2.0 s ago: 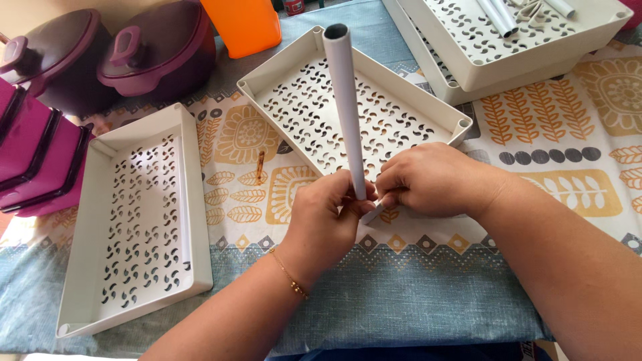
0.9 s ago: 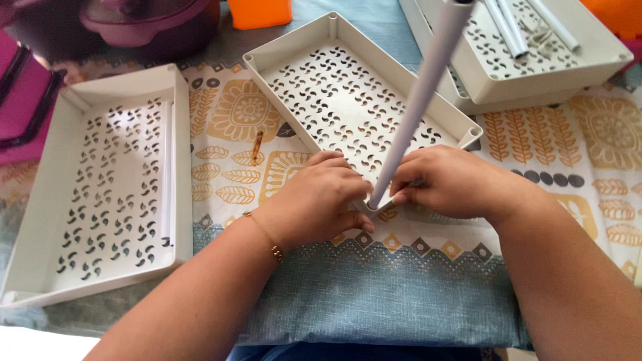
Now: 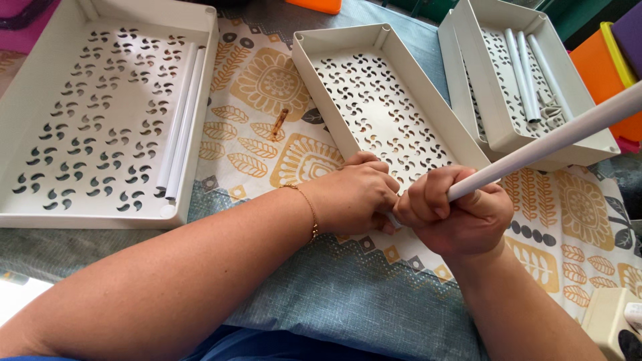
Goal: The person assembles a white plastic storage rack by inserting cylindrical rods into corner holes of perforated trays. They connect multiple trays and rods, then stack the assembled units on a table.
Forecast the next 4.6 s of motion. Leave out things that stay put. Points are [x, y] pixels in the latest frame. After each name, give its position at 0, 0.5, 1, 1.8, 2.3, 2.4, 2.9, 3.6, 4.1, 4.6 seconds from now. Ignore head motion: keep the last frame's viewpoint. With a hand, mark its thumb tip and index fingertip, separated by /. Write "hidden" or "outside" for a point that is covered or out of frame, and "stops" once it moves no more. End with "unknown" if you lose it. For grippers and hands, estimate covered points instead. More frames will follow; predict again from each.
white cylindrical rod: [527, 154] [524, 151] [521, 152] [535, 124] [536, 57] outside [180, 91] [188, 98] [197, 98] [197, 98]
bunch of white rods: [182, 120] [182, 120] [182, 120] [182, 120] [182, 120] [182, 120] [182, 120] [182, 120] [182, 120] [227, 123]
white perforated tray: [386, 120] [388, 119] [388, 114] [395, 126] [409, 127] stops
left hand: [387, 236]/[388, 224] [392, 234]/[389, 224] [392, 235]/[390, 221] [408, 241]/[394, 211] [433, 173]/[418, 165] [383, 132]/[371, 128] [184, 134]/[161, 138] [218, 130]/[182, 117] [237, 143]/[234, 143] [233, 156]/[210, 91]
right hand: [476, 185]/[450, 214] [474, 192]/[454, 180] [485, 178]/[459, 187] [533, 147]/[505, 145] [470, 169]/[454, 165] [463, 169]/[453, 167] [445, 168]/[439, 171] [433, 170]/[430, 164] [451, 163]/[467, 150] [447, 166]/[460, 159]

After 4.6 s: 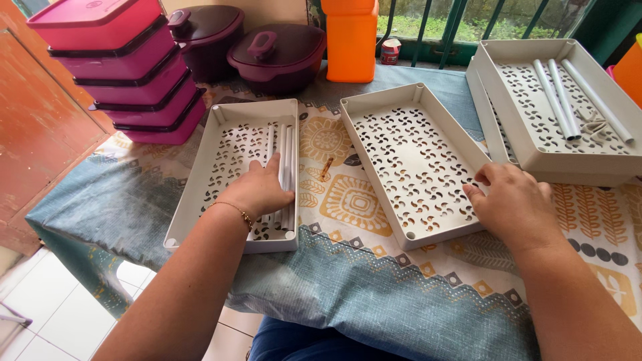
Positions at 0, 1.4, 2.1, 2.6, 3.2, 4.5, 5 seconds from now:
bunch of white rods: [285, 172] [444, 144] [458, 159] [393, 140] [259, 149] [257, 187] [257, 187]
white perforated tray: [417, 160] [417, 160] [417, 160] [417, 160] [417, 160] [432, 164] [346, 131]
white perforated tray: [241, 174] [241, 174] [241, 174] [241, 174] [241, 174] [241, 174] [222, 188]
left hand: [290, 195]/[273, 153] [436, 185]/[436, 169] [442, 193]/[452, 165] [391, 173]/[392, 148] [252, 176]/[239, 149] [228, 199]/[209, 175] [200, 209]/[193, 184]
right hand: [466, 187]/[480, 181] [466, 181]/[435, 161] [454, 177]/[440, 167] [457, 179]/[442, 159] [475, 177]/[485, 160] [518, 190]/[526, 187] [431, 165]/[440, 165]

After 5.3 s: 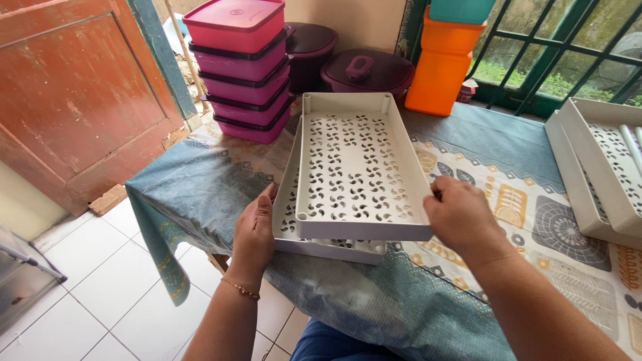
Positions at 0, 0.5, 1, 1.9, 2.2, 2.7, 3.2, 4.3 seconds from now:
white perforated tray: [356, 165] [332, 174] [338, 176] [317, 174] [309, 163] [304, 159] stops
white perforated tray: [326, 206] [328, 208] [333, 204] [313, 195] [310, 186] [316, 182] stops
white perforated tray: [620, 165] [620, 165] [620, 165] [620, 165] [620, 165] [620, 165] outside [483, 184]
left hand: [264, 197]/[272, 187] [260, 204]/[274, 191] [262, 203]/[280, 192] [206, 191]/[209, 177] [210, 191]/[199, 175] [195, 185]/[192, 178] [572, 228]/[580, 207] [520, 188]/[537, 174]
right hand: [428, 195]/[431, 193] [396, 206]/[401, 203] [395, 217]/[402, 214] [349, 222]/[353, 221] [324, 216]/[342, 206] [525, 201]/[529, 185] [639, 220]/outside [531, 267]/[544, 253]

